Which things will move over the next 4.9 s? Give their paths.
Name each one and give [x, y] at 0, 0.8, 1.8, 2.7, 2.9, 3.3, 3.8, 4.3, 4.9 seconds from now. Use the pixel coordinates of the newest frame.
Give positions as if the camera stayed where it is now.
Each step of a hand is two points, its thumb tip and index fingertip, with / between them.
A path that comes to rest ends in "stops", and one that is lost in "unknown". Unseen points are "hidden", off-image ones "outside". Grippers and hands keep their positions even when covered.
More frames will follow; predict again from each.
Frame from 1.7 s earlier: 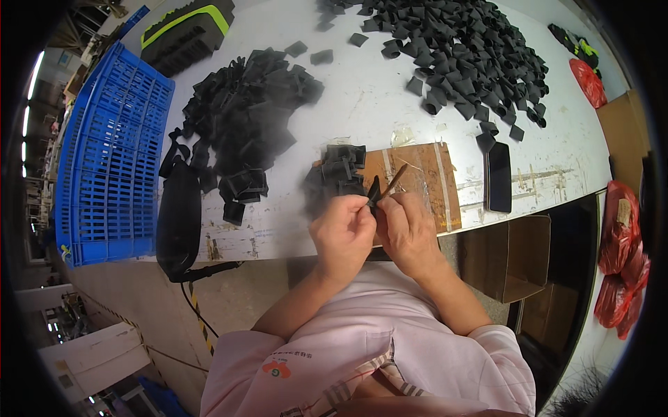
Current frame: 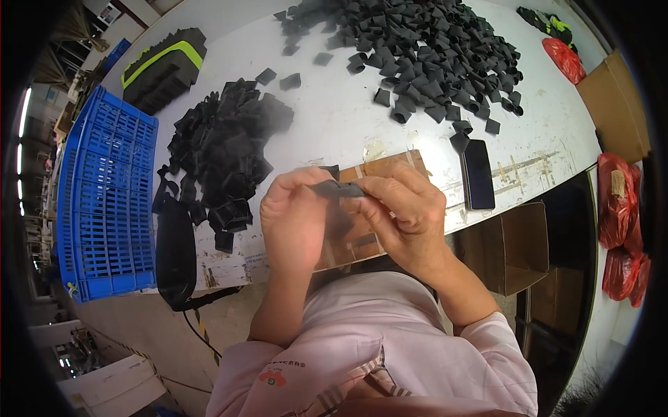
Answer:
small black fabric sleeve: [338, 190] [353, 192] hidden hidden hidden hidden hidden hidden hidden
small black fabric sleeve: hidden hidden hidden [359, 208] [381, 213] [356, 212] [356, 195] [359, 192] [337, 186]
left hand: [320, 193]/[318, 185] [338, 190]/[344, 181] [333, 184]/[330, 180] [352, 216]/[349, 213] [369, 218]/[367, 206] [334, 205]/[340, 191] [337, 189]/[340, 168] [346, 193]/[351, 183] [296, 183]/[316, 174]
right hand: [354, 207]/[363, 187] [358, 201]/[365, 190] [398, 183]/[389, 193] [373, 220]/[367, 211] [391, 208]/[386, 203] [369, 203]/[372, 218] [361, 181]/[366, 190] [357, 207]/[367, 198] [355, 203]/[366, 191]

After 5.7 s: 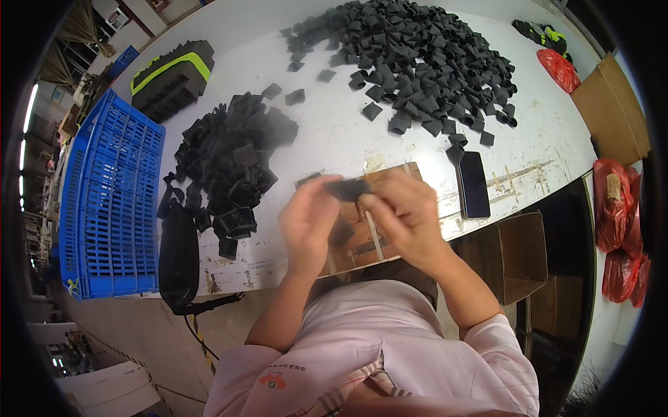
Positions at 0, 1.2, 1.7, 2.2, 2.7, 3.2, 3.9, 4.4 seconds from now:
small black fabric sleeve: [348, 189] [404, 151] hidden hidden hidden hidden hidden hidden
small black fabric sleeve: hidden hidden hidden [343, 225] [355, 232] [359, 233] [357, 203] [355, 199]
left hand: [339, 205]/[338, 186] [312, 187]/[309, 186] [290, 183]/[290, 180] [328, 224]/[332, 225] [351, 236]/[350, 235] [349, 237]/[348, 225] [336, 198]/[342, 185] [337, 193]/[337, 176]
right hand: [366, 202]/[373, 200] [426, 152]/[429, 145] [357, 249]/[364, 235] [359, 237]/[361, 228] [355, 242]/[360, 224] [367, 224]/[367, 224] [365, 185]/[368, 207] [357, 180]/[362, 201]

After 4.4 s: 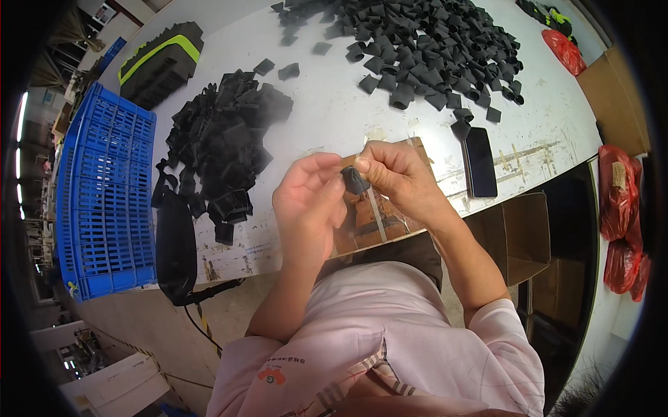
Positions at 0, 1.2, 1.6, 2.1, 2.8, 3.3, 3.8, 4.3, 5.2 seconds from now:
small black fabric sleeve: [355, 180] [340, 181] [351, 178] hidden hidden hidden hidden hidden hidden
small black fabric sleeve: hidden hidden hidden hidden [348, 201] [356, 211] [354, 188] [354, 185] [338, 179]
left hand: [335, 174]/[335, 155] [311, 183]/[315, 178] [346, 180]/[348, 168] [323, 169]/[305, 152] [348, 216]/[344, 207] [341, 205]/[338, 195] [327, 186]/[341, 168] [331, 173]/[313, 134] [311, 182]/[310, 174]
right hand: [356, 159]/[363, 182] [362, 188]/[370, 184] [364, 189]/[370, 181] [400, 135]/[391, 149] [350, 215]/[360, 201] [368, 204]/[368, 207] [365, 163]/[367, 188] [361, 163]/[368, 170] [357, 185]/[356, 171]

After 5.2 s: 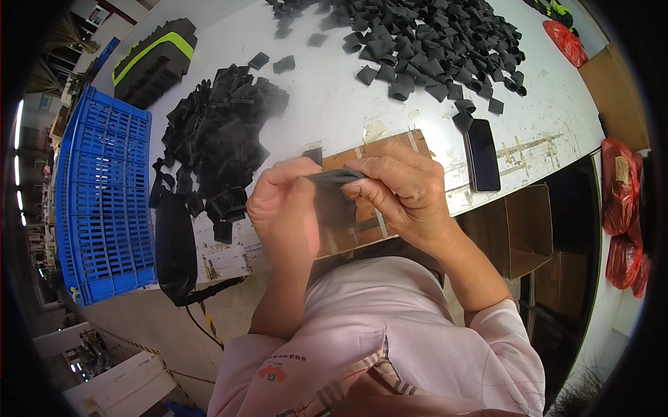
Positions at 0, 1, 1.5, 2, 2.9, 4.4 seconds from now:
small black fabric sleeve: [334, 177] [355, 176] [348, 182] hidden hidden hidden
small black fabric sleeve: [312, 156] hidden hidden [313, 162] [373, 227] [364, 236]
left hand: [306, 181]/[305, 173] [357, 181]/[353, 167] [344, 181]/[343, 170] [308, 155]/[296, 146] [337, 213]/[352, 209] [348, 230]/[354, 226]
right hand: [354, 183]/[353, 169] [361, 183]/[375, 180] [354, 191]/[368, 184] [400, 139]/[390, 155] [382, 203]/[377, 218] [364, 213]/[367, 220]

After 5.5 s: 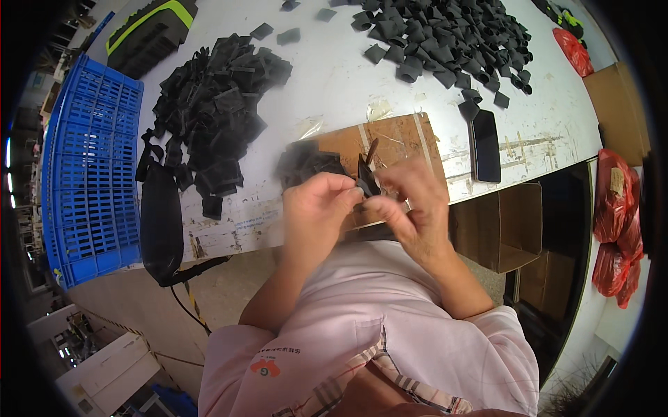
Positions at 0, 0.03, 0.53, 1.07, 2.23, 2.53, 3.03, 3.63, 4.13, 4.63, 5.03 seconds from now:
small black fabric sleeve: [366, 178] [367, 189] [371, 188] [364, 161] [354, 145] [355, 155] [357, 158] [351, 142] hidden hidden hidden
left hand: [359, 193]/[358, 191] [359, 192]/[357, 191] [359, 188]/[359, 173] [339, 156]/[349, 133] [321, 135]/[328, 135] [321, 146]/[328, 146] [324, 155]/[327, 151] [345, 152]/[343, 149] [297, 138]/[297, 134] [335, 177]/[335, 172] [344, 182]/[349, 182]
right hand: [372, 194]/[382, 180] [367, 204]/[375, 190] [383, 181]/[387, 173] [387, 138]/[386, 161] [362, 171]/[381, 137] [375, 157]/[383, 141] [383, 163]/[371, 151] [376, 147]/[382, 142] [392, 169]/[387, 181] [340, 205]/[354, 191] [376, 204]/[378, 193]

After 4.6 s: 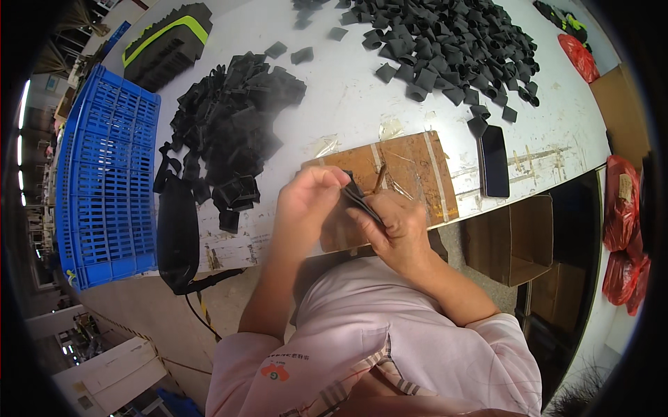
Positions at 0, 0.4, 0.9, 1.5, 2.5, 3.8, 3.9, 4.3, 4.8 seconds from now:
small black fabric sleeve: [360, 200] [370, 204] [376, 194] [382, 200] [381, 173] [370, 166] [399, 118] hidden hidden
left hand: [346, 196]/[347, 191] [354, 200]/[360, 201] [372, 203]/[368, 202] [369, 194]/[366, 183] [347, 162]/[352, 155] [358, 164]/[356, 158] [348, 176]/[341, 164] [350, 206]/[350, 201] [362, 211]/[349, 197]
right hand: [351, 222]/[364, 209] [386, 221]/[387, 210] [388, 212]/[390, 201] [397, 193]/[391, 201] [371, 196]/[388, 161] [384, 176]/[394, 170] [415, 123]/[416, 136] [385, 222]/[389, 226] [384, 220]/[393, 220]

